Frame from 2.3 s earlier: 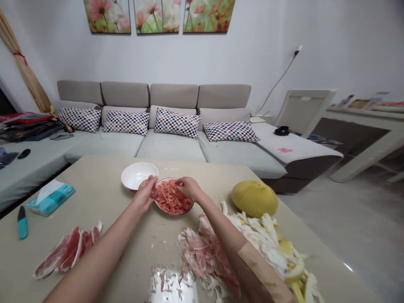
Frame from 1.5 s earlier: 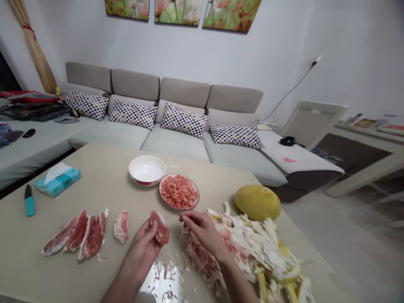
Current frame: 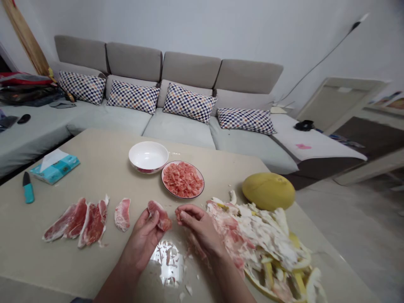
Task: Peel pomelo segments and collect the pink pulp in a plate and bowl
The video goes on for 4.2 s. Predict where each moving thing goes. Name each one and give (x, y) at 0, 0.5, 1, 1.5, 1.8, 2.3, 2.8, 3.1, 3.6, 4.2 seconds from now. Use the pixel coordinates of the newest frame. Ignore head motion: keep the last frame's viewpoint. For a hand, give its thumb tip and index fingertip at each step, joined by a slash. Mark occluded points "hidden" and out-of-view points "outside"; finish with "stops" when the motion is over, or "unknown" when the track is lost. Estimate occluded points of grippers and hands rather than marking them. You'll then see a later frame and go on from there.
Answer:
left hand: (161, 211)/(159, 210) (157, 208)/(154, 209) (160, 210)/(159, 209) (164, 212)/(164, 210) (163, 211)/(165, 215) (164, 211)/(164, 220) (164, 211)/(165, 222) (164, 212)/(165, 222) (158, 208)/(157, 211) (167, 214)/(166, 212)
right hand: (180, 212)/(177, 210) (191, 175)/(187, 172) (165, 231)/(165, 216) (170, 231)/(170, 221) (173, 228)/(169, 222) (173, 224)/(169, 222) (171, 224)/(169, 222) (174, 221)/(171, 222) (187, 182)/(185, 178) (171, 225)/(172, 215)

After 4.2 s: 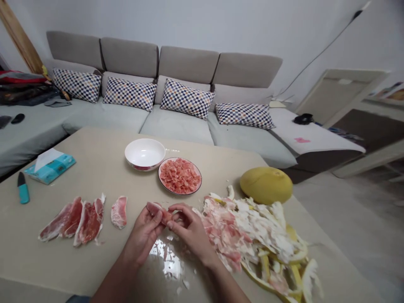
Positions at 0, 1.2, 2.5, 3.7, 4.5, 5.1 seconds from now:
left hand: (162, 210)/(161, 209) (163, 212)/(159, 213) (160, 209)/(158, 209) (157, 209)/(156, 209) (151, 204)/(153, 204) (153, 205)/(155, 207)
right hand: (166, 222)/(167, 212) (173, 214)/(169, 211) (174, 210)/(171, 211) (177, 211)/(176, 211) (187, 175)/(185, 172) (174, 201)/(170, 195)

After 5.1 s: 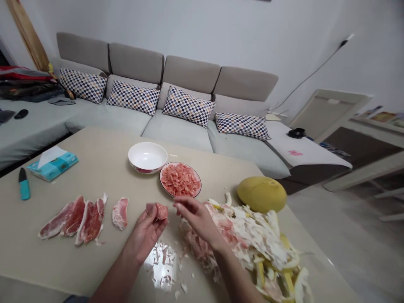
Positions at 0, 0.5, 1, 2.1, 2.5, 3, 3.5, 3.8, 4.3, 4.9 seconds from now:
pink pomelo segment: (159, 211) (168, 218) (168, 219) (170, 221) (167, 219) (169, 221) (169, 222) (169, 223) (168, 221) (165, 215)
left hand: (156, 207)/(158, 209) (170, 216)/(167, 211) (170, 215)/(168, 214) (171, 215)/(170, 221) (171, 216)/(170, 218) (170, 213)/(170, 222) (172, 217)/(169, 224) (172, 218)/(169, 224) (173, 218)/(170, 219) (168, 213)/(165, 213)
right hand: (177, 204)/(173, 199) (177, 222)/(174, 218) (178, 221)/(174, 219) (178, 217)/(175, 219) (175, 224)/(173, 219) (179, 217)/(175, 218) (178, 220)/(172, 220) (177, 220)/(172, 221) (178, 221)/(173, 220) (191, 204)/(186, 210)

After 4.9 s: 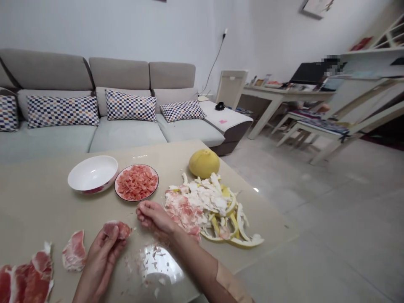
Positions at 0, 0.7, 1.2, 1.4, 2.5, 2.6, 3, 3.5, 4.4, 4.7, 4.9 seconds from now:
pink pomelo segment: (120, 229) (115, 228) (114, 228) (117, 229) (127, 230) stops
left hand: (121, 226)/(122, 226) (113, 225)/(114, 225) (110, 225)/(114, 224) (115, 226)/(117, 222) (131, 228)/(128, 221) (131, 228)/(128, 221) (130, 229)/(127, 224) (128, 227)/(127, 225) (125, 227)/(124, 224) stops
right hand: (139, 206)/(141, 212) (135, 167)/(132, 170) (130, 191)/(130, 195) (127, 231)/(127, 219) (139, 237)/(133, 226) (141, 237)/(133, 226) (138, 236)/(133, 226) (140, 236)/(133, 228) (135, 229)/(133, 224) (137, 225)/(134, 223) (138, 225)/(135, 225)

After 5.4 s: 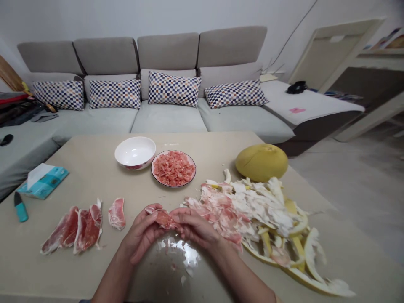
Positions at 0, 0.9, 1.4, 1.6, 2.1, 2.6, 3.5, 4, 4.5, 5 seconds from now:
pink pomelo segment: (162, 218) (156, 214) (157, 215) (158, 217) (154, 214) (158, 217) (151, 212) (143, 208) (145, 203) (158, 203)
left hand: (157, 211)/(160, 207) (155, 209)/(157, 205) (157, 210)/(157, 206) (156, 210)/(157, 206) (151, 207)/(154, 205) (158, 211)/(158, 207) (150, 205)/(149, 203) (142, 202)/(141, 203) (143, 203)/(139, 206) (159, 211)/(152, 199)
right hand: (174, 218)/(169, 218) (172, 214)/(172, 215) (166, 220)/(168, 224) (168, 218)/(169, 225) (173, 214)/(173, 217) (166, 217)/(169, 222) (178, 190)/(178, 196) (171, 149)/(169, 153) (155, 212)/(154, 215) (162, 211)/(161, 212)

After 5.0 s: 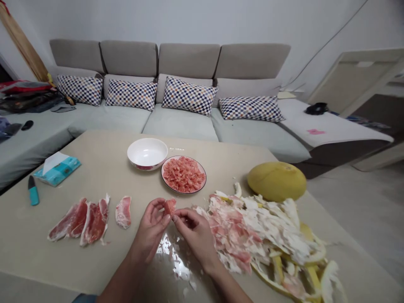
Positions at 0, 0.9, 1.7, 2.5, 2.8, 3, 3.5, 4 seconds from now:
pink pomelo segment: (169, 206) (166, 212) (169, 216) (167, 216) (168, 222) (164, 220) (166, 214) (166, 218)
left hand: (171, 214)/(164, 201) (173, 217)/(167, 205) (176, 223)/(172, 213) (174, 218)/(168, 205) (171, 219)/(171, 207) (167, 216)/(168, 203) (170, 216)/(168, 202) (172, 216)/(171, 206)
right hand: (173, 215)/(172, 216) (176, 218)/(173, 219) (177, 222)/(176, 226) (174, 222)/(175, 227) (184, 220)/(185, 223) (181, 216)/(180, 220) (171, 217)/(176, 228) (175, 217)/(174, 226)

